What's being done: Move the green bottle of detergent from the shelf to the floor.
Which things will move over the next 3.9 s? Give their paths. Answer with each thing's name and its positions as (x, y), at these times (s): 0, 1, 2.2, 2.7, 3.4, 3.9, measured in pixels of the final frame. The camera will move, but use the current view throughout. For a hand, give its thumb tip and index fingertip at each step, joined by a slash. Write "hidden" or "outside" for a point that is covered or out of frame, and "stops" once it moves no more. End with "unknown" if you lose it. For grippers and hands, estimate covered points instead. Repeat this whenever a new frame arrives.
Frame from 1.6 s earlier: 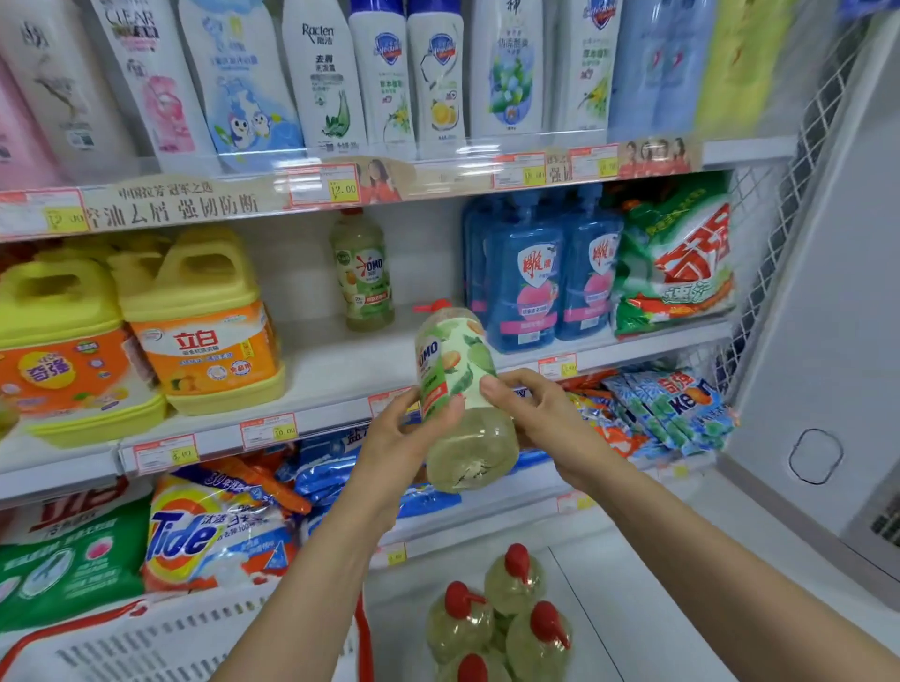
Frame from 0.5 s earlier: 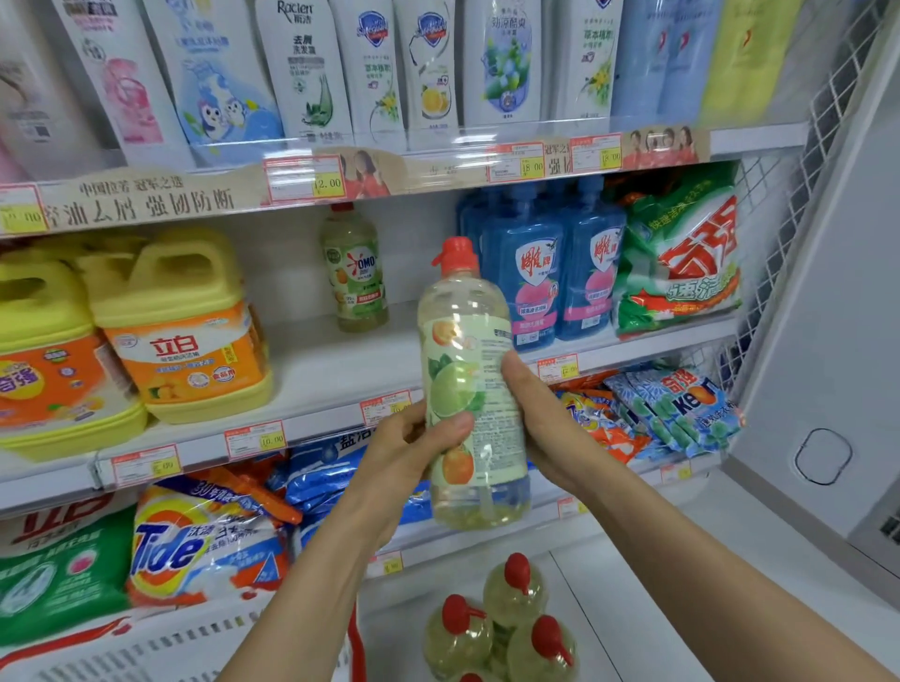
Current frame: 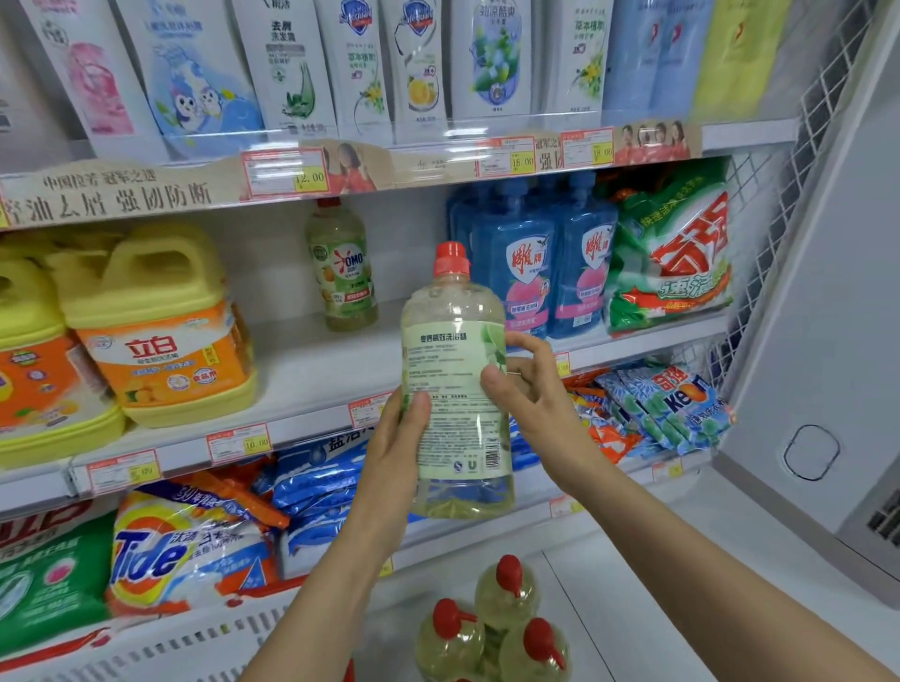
green OMO detergent bottle with red pump: (456, 391) (488, 402) (503, 447) (511, 466) (576, 538) (568, 568)
left hand: (429, 392)/(442, 375) (518, 446)/(475, 380) (514, 472)/(480, 413) (527, 514)/(498, 453) (553, 559)/(536, 530) (532, 555)/(523, 526)
right hand: (474, 367)/(494, 338) (476, 374)/(510, 316) (485, 376)/(493, 384) (506, 438)/(507, 436) (565, 522)/(567, 514) (558, 556)/(562, 541)

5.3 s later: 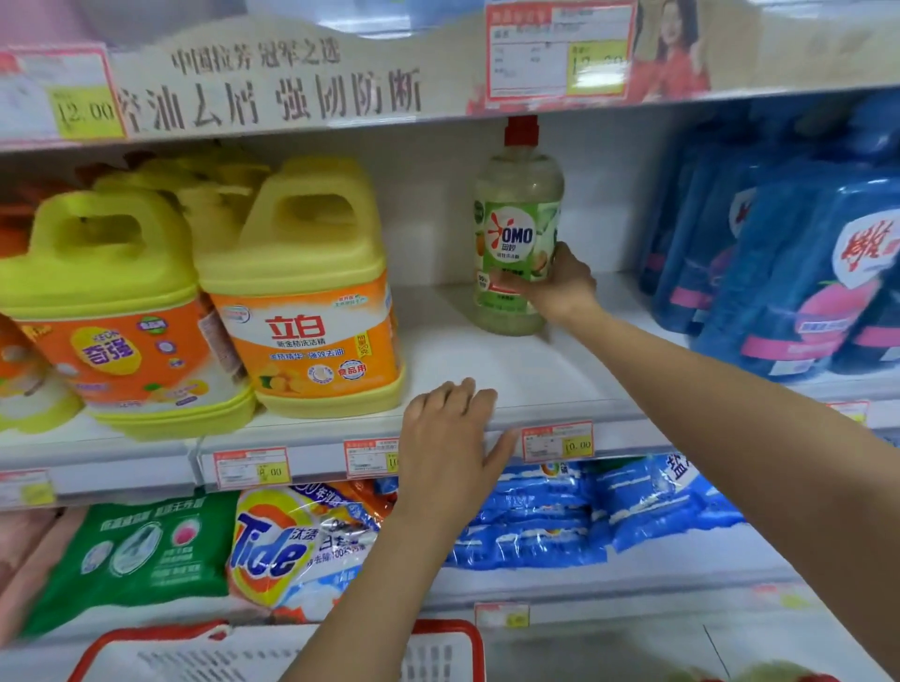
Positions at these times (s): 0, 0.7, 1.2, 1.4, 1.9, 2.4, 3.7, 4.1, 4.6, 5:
green OMO detergent bottle with red pump: (515, 236) (622, 376) (774, 485) (811, 508) (865, 529) (833, 540) (628, 333) (560, 255) (513, 247) (520, 248)
left hand: (512, 425)/(489, 406) (619, 411)/(558, 390) (723, 482)/(698, 486) (881, 552)/(775, 534) outside/(827, 550) (783, 581)/(782, 553) (530, 401)/(508, 374) (539, 438)/(516, 408) (526, 433)/(511, 417) (632, 486)/(622, 394)
right hand: (484, 274)/(531, 258) (616, 343)/(600, 388) (847, 498)/(750, 480) (847, 569)/(801, 475) (885, 483)/(762, 413) outside/(755, 443) (670, 295)/(648, 308) (546, 232)/(605, 204) (489, 279)/(551, 204) (717, 433)/(712, 436)

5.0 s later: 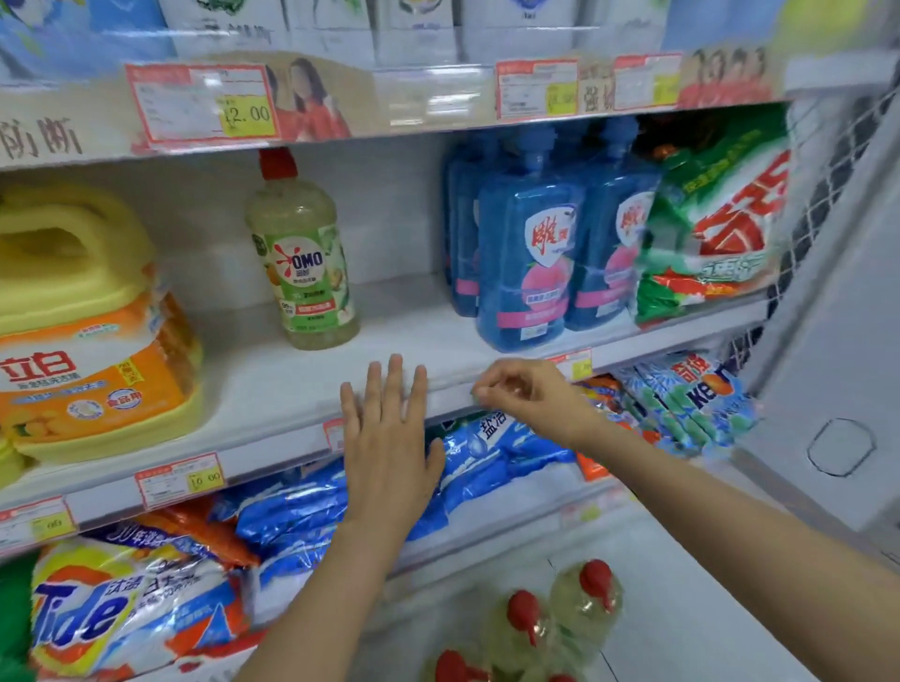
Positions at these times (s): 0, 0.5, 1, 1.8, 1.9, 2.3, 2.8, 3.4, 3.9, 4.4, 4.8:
green OMO detergent bottle with red pump: (584, 605) (588, 611) (610, 590) (472, 456) (457, 443) (453, 334) (417, 263) (386, 246) (375, 246) stops
green OMO detergent bottle with red pump: (453, 668) (453, 668) (453, 668) (453, 668) (453, 668) (453, 668) (453, 668) (453, 668) (453, 668) (453, 668) outside
left hand: (432, 452)/(414, 377) (497, 446)/(470, 372) (516, 492)/(500, 417) (494, 500)/(438, 436) (483, 487)/(427, 422) (439, 387)/(376, 302) (345, 375)/(299, 331) (329, 313)/(276, 298) (356, 320)/(331, 291) outside/(467, 614) outside/(478, 647)
right hand: (478, 393)/(477, 397) (597, 604)/(583, 566) (603, 543)/(596, 506) (501, 439)/(504, 304) (491, 465)/(499, 316) (449, 377)/(492, 299) (400, 274)/(447, 240) (372, 232)/(400, 203) (384, 288)/(415, 246) (536, 603)/(512, 563) (531, 651)/(512, 592)

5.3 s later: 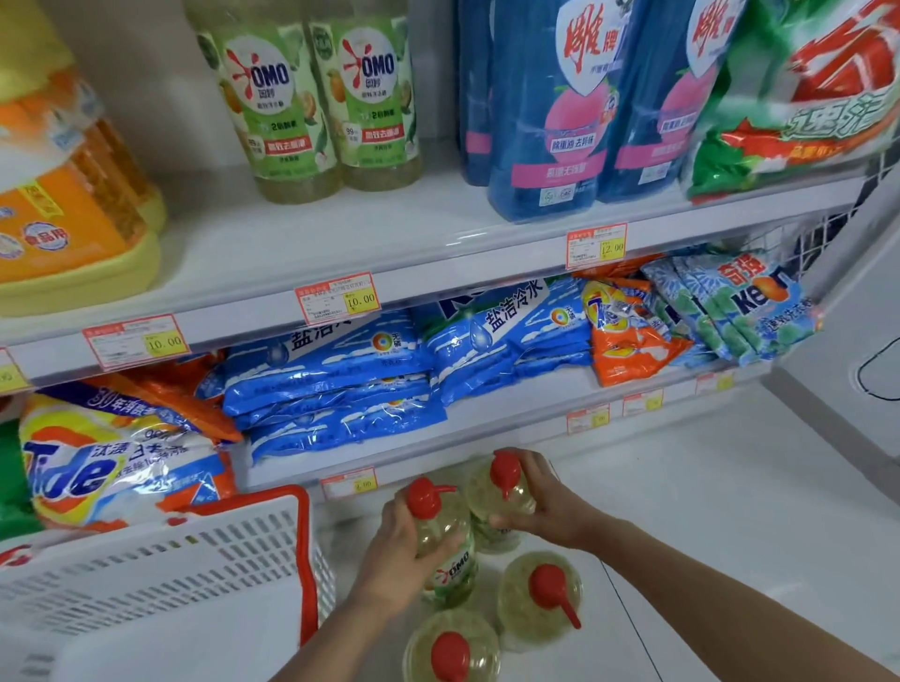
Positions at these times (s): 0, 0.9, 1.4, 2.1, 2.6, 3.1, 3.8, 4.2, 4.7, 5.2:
green OMO detergent bottle with red pump: (499, 495) (554, 444) (456, 46) (385, 98) (392, 106) (398, 117) (396, 122) (395, 121) (388, 105) (388, 105)
green OMO detergent bottle with red pump: (439, 537) (378, 501) (79, 224) (32, 112) (141, 123) (221, 115) (287, 136) (284, 125) (290, 114) (290, 114)
green OMO detergent bottle with red pump: (451, 651) (451, 651) (451, 651) (451, 651) (451, 651) (451, 651) (451, 651) (451, 651) (451, 651) (461, 667)
left hand: (469, 535)/(423, 487) (430, 488)/(351, 415) (225, 252)/outside (59, 108)/outside (158, 120)/outside (218, 58)/(108, 38) (321, 167)/(247, 132) (315, 165)/(247, 127) (467, 657)/(466, 499) outside/(463, 617)
right hand: (491, 518)/(497, 454) (537, 456)/(568, 358) (423, 79)/outside (336, 23)/outside (352, 105)/outside (379, 125)/outside (390, 122)/(435, 34) (389, 120)/(437, 37) (527, 413)/(497, 391) (543, 658)/(517, 549)

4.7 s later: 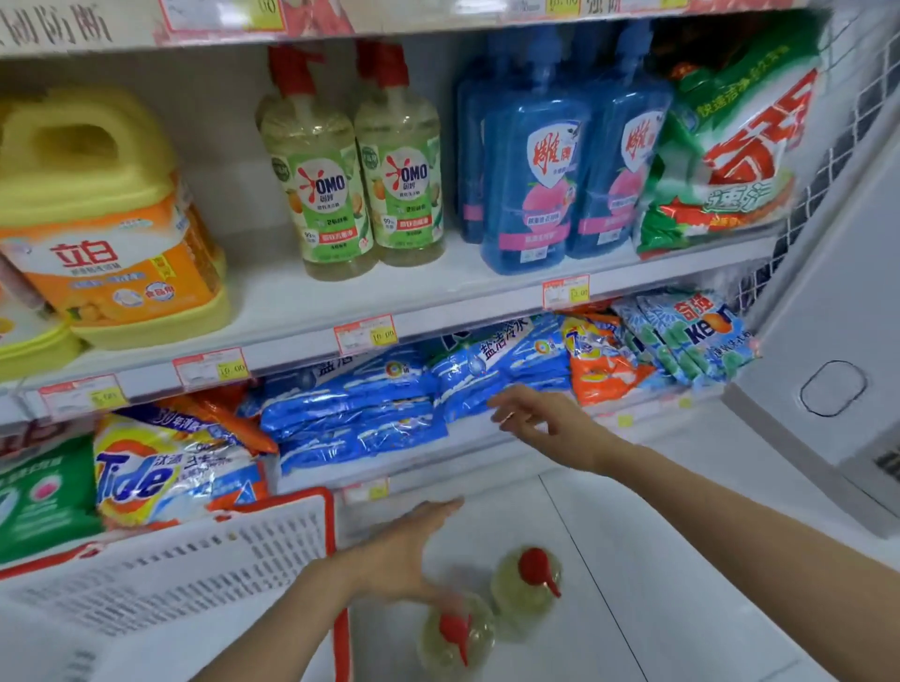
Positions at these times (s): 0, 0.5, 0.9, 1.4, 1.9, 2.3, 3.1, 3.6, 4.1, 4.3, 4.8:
green OMO detergent bottle with red pump: (526, 585) (530, 593) (524, 570) (524, 579) (536, 454) (465, 212) (400, 192) (408, 191) stops
green OMO detergent bottle with red pump: (457, 636) (468, 638) (476, 624) (476, 632) (400, 487) (174, 315) (215, 190) (298, 197) (325, 208) (322, 204) (319, 204)
left hand: (472, 613)/(468, 498) outside/(467, 599) (503, 645)/(460, 562) (498, 658)/(468, 577) (444, 502)/(372, 404) (234, 328)/(125, 264) (260, 221)/(171, 167) (314, 188)/(246, 152) (367, 270)/(302, 221) (360, 264)/(305, 226) (352, 262)/(293, 215)
right hand: (516, 426)/(492, 409) (534, 635)/(511, 546) (518, 601)/(516, 519) (517, 607)/(513, 529) (517, 466)/(537, 377) (458, 213)/(523, 164) (365, 150)/(428, 112) (390, 165)/(426, 94) (400, 217)/(441, 100) (409, 218)/(441, 109) (414, 218)/(440, 116)

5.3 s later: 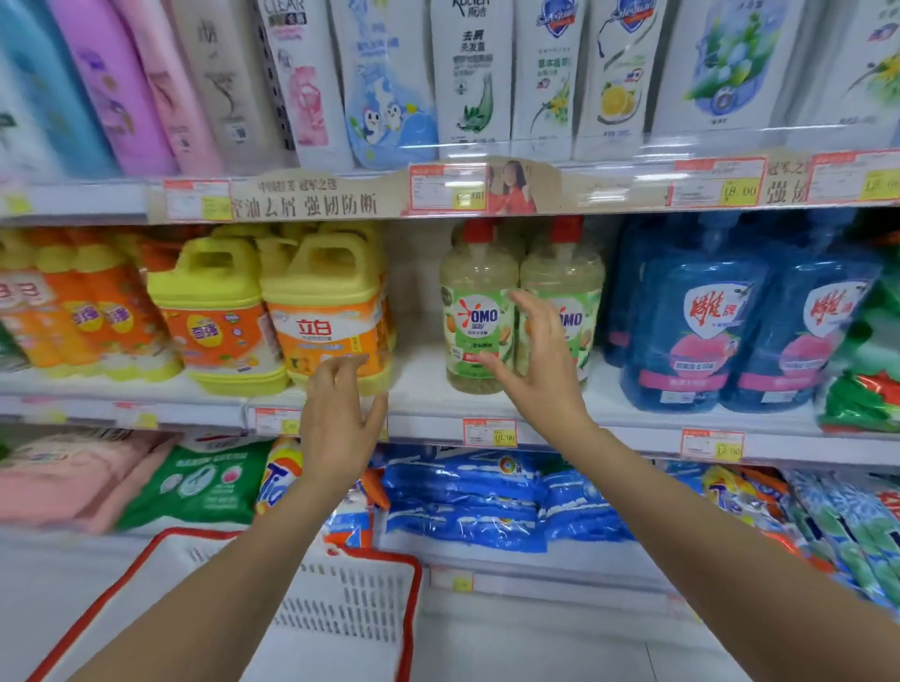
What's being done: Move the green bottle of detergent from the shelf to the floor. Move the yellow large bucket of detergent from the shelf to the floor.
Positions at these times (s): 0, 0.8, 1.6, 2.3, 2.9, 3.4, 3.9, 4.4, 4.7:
large yellow detergent jug with orange and white label: (326, 314) (343, 322) (334, 405) (394, 555) (376, 511) (368, 515) (359, 515) (371, 517) (380, 509)
left hand: (380, 390)/(363, 356) (266, 405)/(241, 341) (254, 428)/(275, 379) (336, 522)/(348, 552) (314, 521)/(316, 464) (289, 548)/(325, 479) (296, 530)/(310, 507) (297, 541)/(322, 507) (337, 576)/(325, 492)
right hand: (477, 351)/(510, 295) (286, 336)/(362, 306) (257, 404)/(355, 377) (408, 534)/(440, 524) (346, 538)/(418, 482) (341, 525)/(329, 513) (396, 505)/(413, 501) (375, 510)/(413, 506) (278, 516)/(429, 474)

